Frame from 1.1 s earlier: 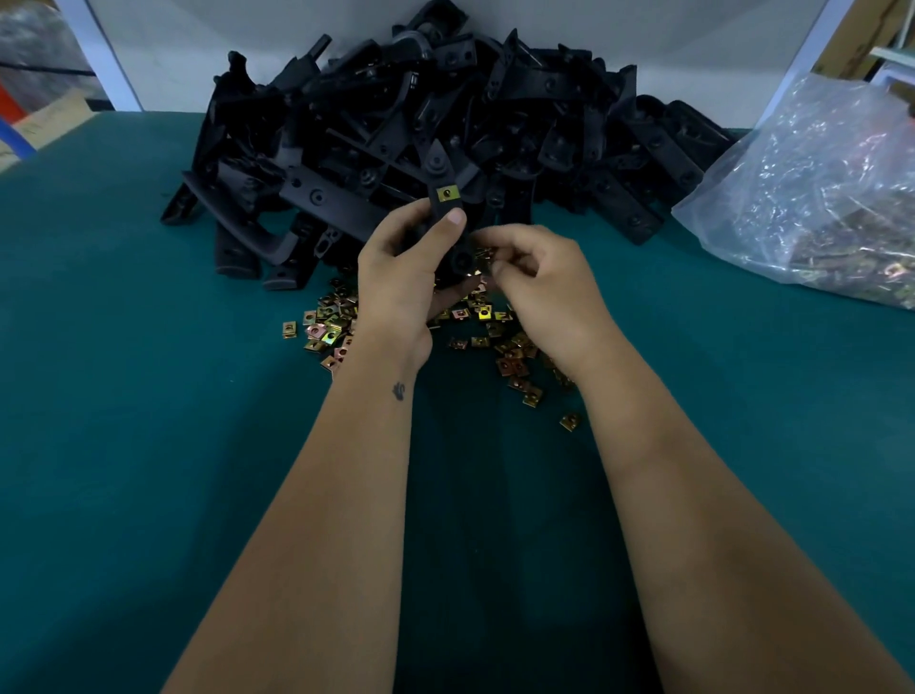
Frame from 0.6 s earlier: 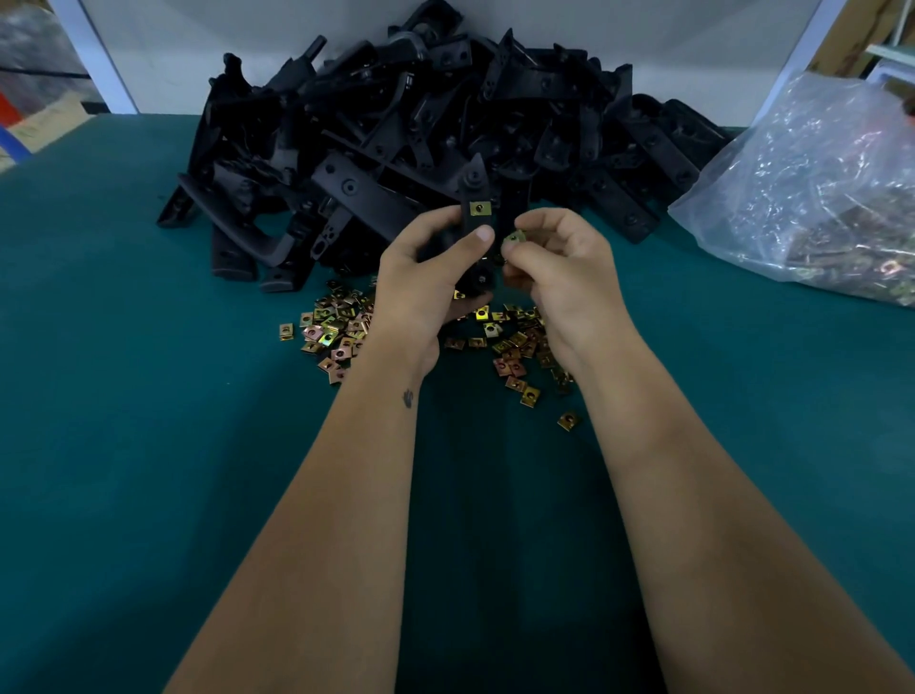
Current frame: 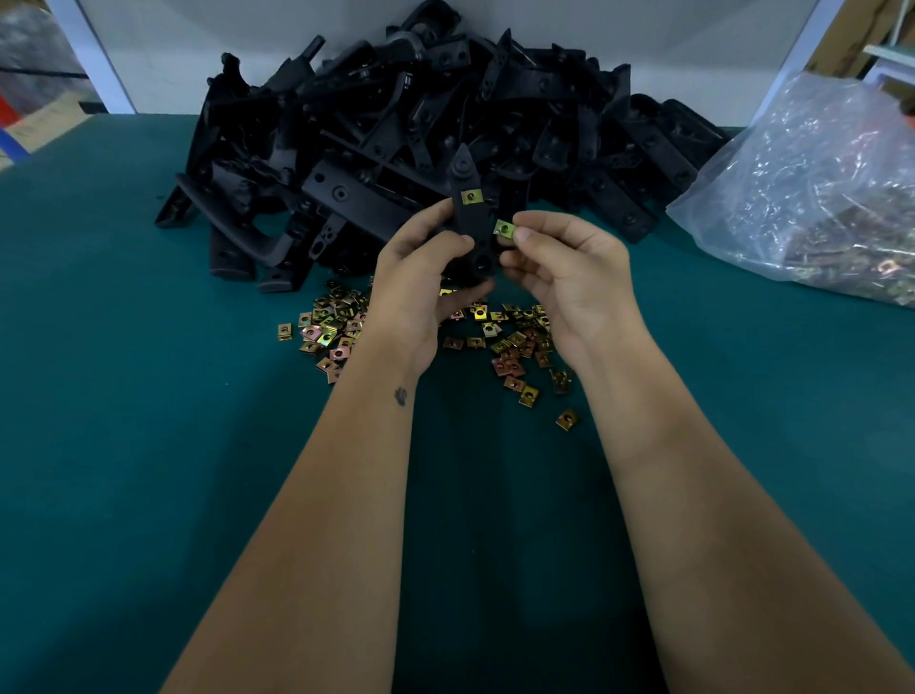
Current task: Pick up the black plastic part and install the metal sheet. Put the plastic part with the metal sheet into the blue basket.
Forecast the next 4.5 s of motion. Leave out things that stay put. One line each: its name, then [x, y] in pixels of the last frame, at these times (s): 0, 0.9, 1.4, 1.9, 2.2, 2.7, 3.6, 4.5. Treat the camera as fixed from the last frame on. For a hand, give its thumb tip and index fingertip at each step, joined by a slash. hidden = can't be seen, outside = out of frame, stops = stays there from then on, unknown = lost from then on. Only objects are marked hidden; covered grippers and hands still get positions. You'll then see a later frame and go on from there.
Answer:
black plastic part: [473, 222] [471, 223] [486, 222] [482, 219] [483, 219] [512, 209] outside outside
small brass metal clip: [503, 229] [494, 246] [496, 248] [500, 237] [502, 237] [536, 201] hidden hidden
left hand: [464, 243]/[469, 208] [459, 246]/[464, 204] [481, 251]/[474, 208] [452, 241]/[463, 205] [457, 246]/[465, 205] [446, 233]/[438, 199] outside outside
right hand: [513, 239]/[513, 225] [504, 248]/[495, 236] [501, 248]/[502, 234] [472, 249]/[490, 248] [480, 240]/[495, 252] [493, 226]/[504, 222] outside outside

